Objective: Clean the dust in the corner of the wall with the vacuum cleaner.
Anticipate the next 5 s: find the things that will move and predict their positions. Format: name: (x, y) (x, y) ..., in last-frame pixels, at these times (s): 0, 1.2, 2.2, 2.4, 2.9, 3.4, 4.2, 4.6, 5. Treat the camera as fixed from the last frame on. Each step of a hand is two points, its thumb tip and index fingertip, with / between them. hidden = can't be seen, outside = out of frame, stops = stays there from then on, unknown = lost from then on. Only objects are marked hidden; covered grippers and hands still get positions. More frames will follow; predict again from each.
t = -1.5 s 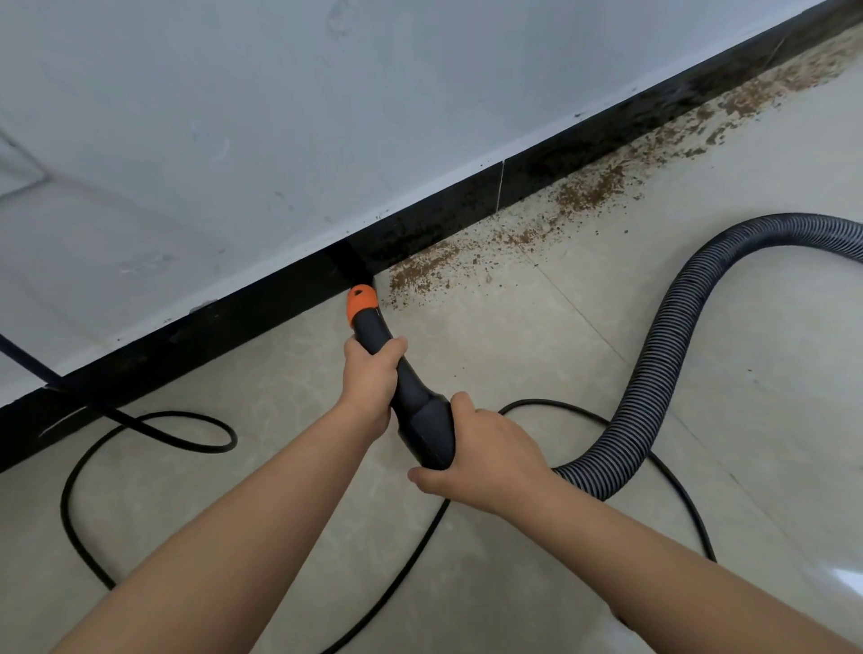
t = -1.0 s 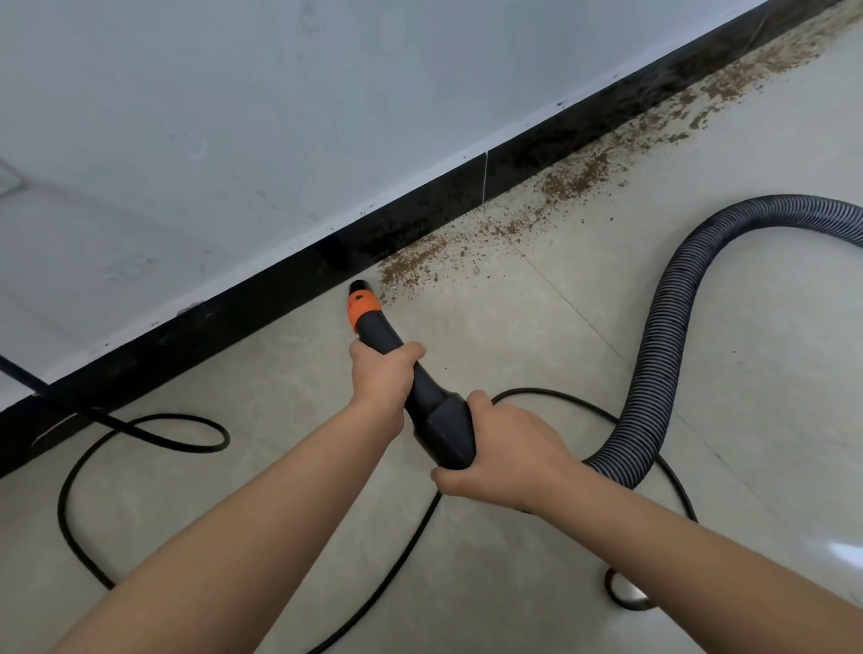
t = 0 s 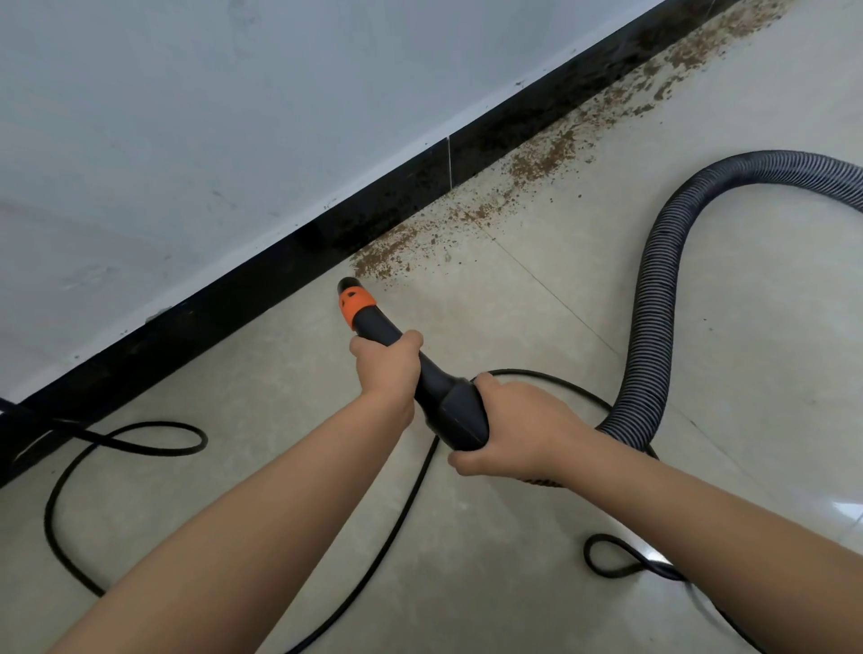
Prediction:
vacuum hose with black and orange nozzle: (430, 384) (472, 401) (402, 407) (353, 397) (496, 369) (530, 368) (427, 324) (458, 303) (476, 290)
left hand: (414, 334)/(379, 331) (457, 348)/(426, 339) (373, 360)/(342, 363) (333, 350)/(306, 353) (478, 313)/(443, 312) (513, 313)/(475, 311) (424, 281)/(403, 282) (458, 261)/(433, 261) (473, 247)/(449, 248)
right hand: (446, 454)/(470, 407) (482, 474)/(514, 430) (423, 465)/(443, 420) (367, 463)/(391, 416) (501, 437)/(533, 395) (537, 438)/(569, 398) (430, 387)/(461, 353) (458, 362)/(493, 334) (476, 346)/(509, 319)

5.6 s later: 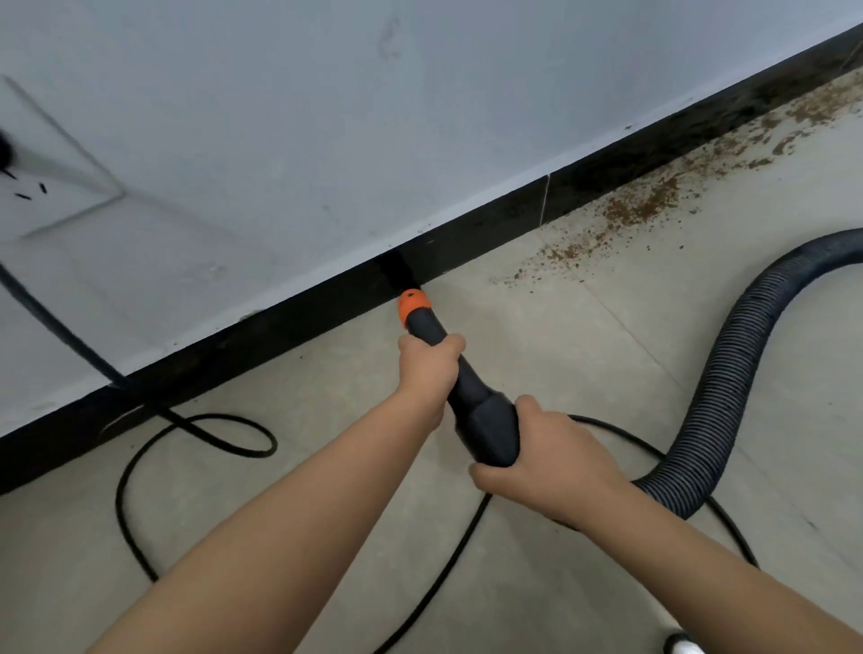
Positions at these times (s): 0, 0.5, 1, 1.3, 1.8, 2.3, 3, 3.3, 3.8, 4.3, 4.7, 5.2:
vacuum hose with black and orange nozzle: (467, 390) (415, 444) (422, 423) (546, 399) (636, 416) (586, 360) (679, 376) (606, 316) (694, 368) (646, 324) (628, 315) (652, 287)
left hand: (459, 337)/(435, 337) (383, 391)/(353, 398) (406, 368)/(384, 369) (540, 338)/(506, 336) (611, 346)/(568, 344) (575, 304)/(537, 304) (642, 316)/(595, 320) (592, 272)/(562, 278) (669, 309)/(619, 311) (626, 274)/(585, 276) (614, 264)/(578, 266) (645, 240)/(609, 243)
right hand: (465, 461)/(502, 428) (436, 521)/(459, 469) (426, 499)/(462, 456) (541, 473)/(583, 444) (645, 500)/(701, 466) (594, 428)/(635, 393) (718, 450)/(776, 415) (634, 377)/(672, 347) (736, 440)/(778, 403) (675, 385)/(709, 354) (647, 369)/(683, 340) (667, 340)/(705, 313)

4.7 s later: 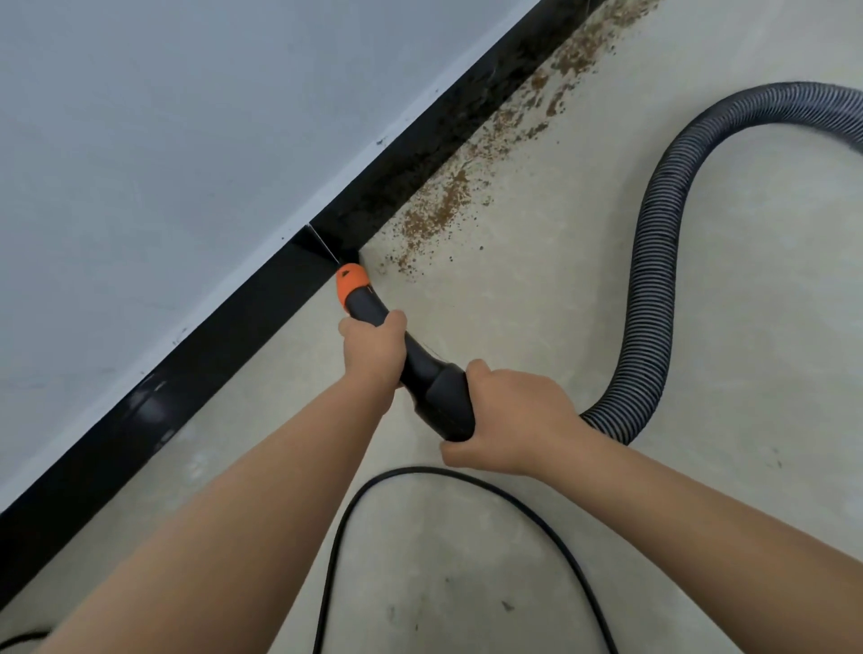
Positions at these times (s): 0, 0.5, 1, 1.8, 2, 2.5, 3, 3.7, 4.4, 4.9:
vacuum hose with black and orange nozzle: (419, 369) (437, 327) (425, 368) (402, 462) (412, 452) (397, 473) (437, 414) (522, 418) (429, 346) (560, 367)
left hand: (397, 313)/(372, 318) (423, 273)/(398, 280) (401, 314)/(373, 319) (375, 391)/(353, 398) (381, 384)/(357, 392) (358, 408)/(328, 416) (413, 347)/(383, 349) (487, 342)/(444, 335) (417, 291)/(391, 290) (526, 314)/(469, 303)
right hand: (438, 439)/(468, 391) (452, 397)/(485, 349) (452, 439)/(479, 390) (433, 559)/(462, 492) (442, 545)/(472, 482) (439, 565)/(456, 494) (455, 504)/(489, 449) (541, 517)/(584, 461) (449, 427)/(487, 376) (590, 454)/(627, 403)

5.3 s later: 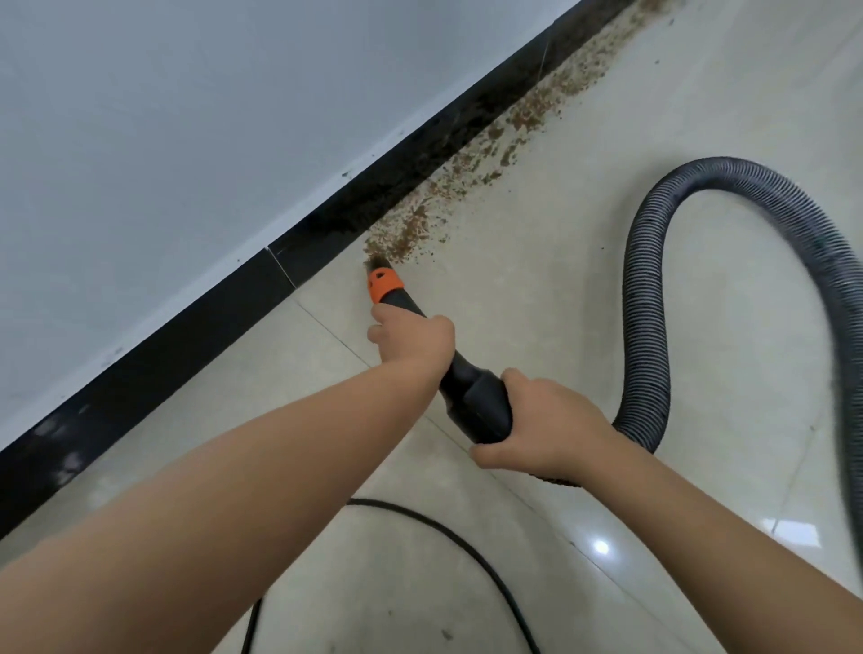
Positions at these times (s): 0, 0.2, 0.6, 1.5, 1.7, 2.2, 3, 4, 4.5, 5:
vacuum hose with black and orange nozzle: (457, 378) (441, 373) (481, 388) (506, 375) (536, 369) (490, 364) (463, 344) (456, 321) stops
left hand: (431, 324)/(385, 309) (416, 317)/(365, 302) (453, 327)/(407, 312) (479, 324)/(420, 310) (511, 319)/(454, 302) (464, 313)/(414, 302) (443, 291)/(400, 280) (430, 279)/(374, 270) (426, 276)/(377, 265) (433, 273)/(387, 260)
right hand: (467, 448)/(494, 404) (447, 439)/(478, 396) (496, 460)/(526, 414) (539, 450)/(562, 401) (567, 440)/(594, 395) (516, 428)/(537, 383) (480, 402)/(503, 363) (484, 379)/(500, 337) (470, 379)/(492, 338) (472, 377)/(493, 337)

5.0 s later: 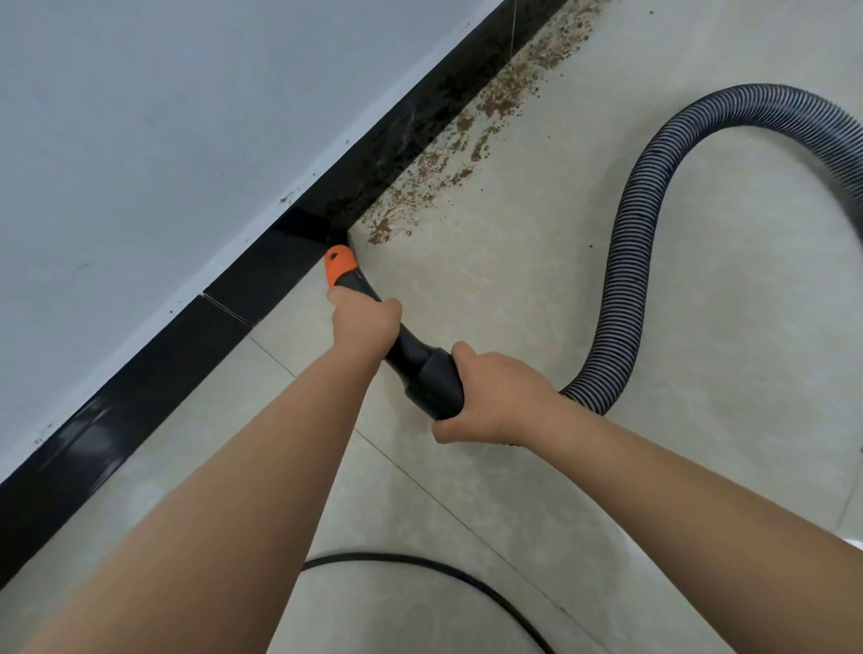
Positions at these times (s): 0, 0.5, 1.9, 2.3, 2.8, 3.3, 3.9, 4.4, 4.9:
vacuum hose with black and orange nozzle: (409, 355) (397, 423) (504, 354) (477, 328) (504, 328) (467, 308) (443, 323) (469, 299) (451, 294)
left hand: (387, 302)/(340, 290) (368, 362)/(326, 352) (471, 289)/(417, 283) (429, 252)/(380, 255) (463, 257)/(408, 254) (427, 245)/(380, 242) (429, 265)/(383, 259) (442, 247)/(392, 247) (423, 238)/(375, 233)
right hand: (430, 425)/(453, 375) (426, 505)/(445, 445) (519, 421)/(547, 375) (471, 366)/(514, 343) (497, 381)/(552, 358) (466, 347)/(509, 333) (450, 377)/(500, 350) (488, 365)/(513, 304) (467, 354)/(489, 306)

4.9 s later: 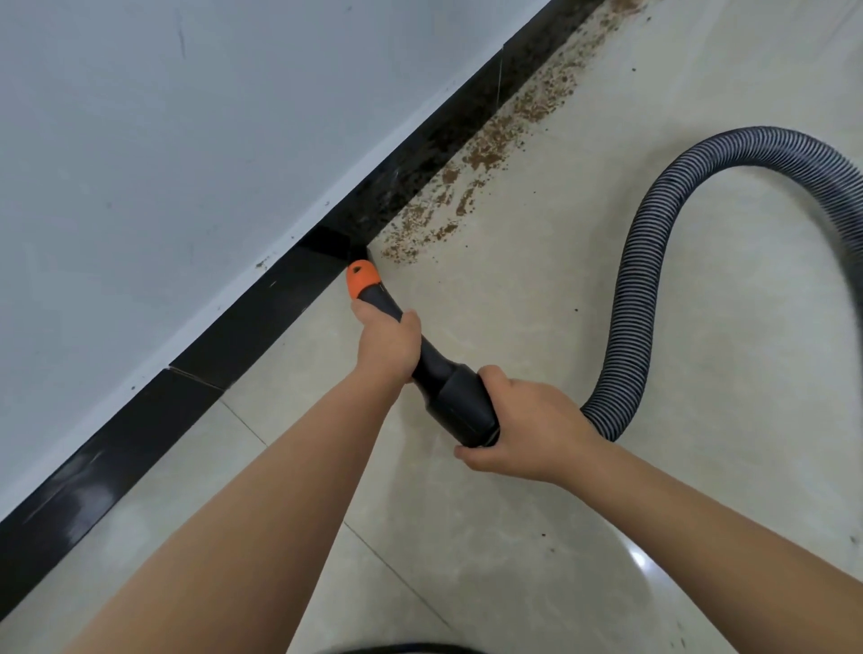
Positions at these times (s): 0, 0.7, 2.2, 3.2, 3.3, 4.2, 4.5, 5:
vacuum hose with black and orange nozzle: (431, 369) (496, 382) (534, 449) (448, 389) (446, 369) (383, 495) (443, 448) (708, 474)
left hand: (404, 309)/(355, 299) (466, 305)/(411, 286) (490, 375)/(420, 359) (418, 327)/(357, 312) (421, 309)/(363, 294) (322, 451)/(252, 480) (401, 383)/(354, 377) (664, 382)/(596, 358)
right hand: (447, 440)/(471, 385) (506, 453)/(532, 393) (573, 545)/(584, 466) (465, 462)/(494, 414) (462, 443)/(492, 398) (455, 563)/(444, 504) (486, 548)/(506, 482) (738, 599)/(762, 537)

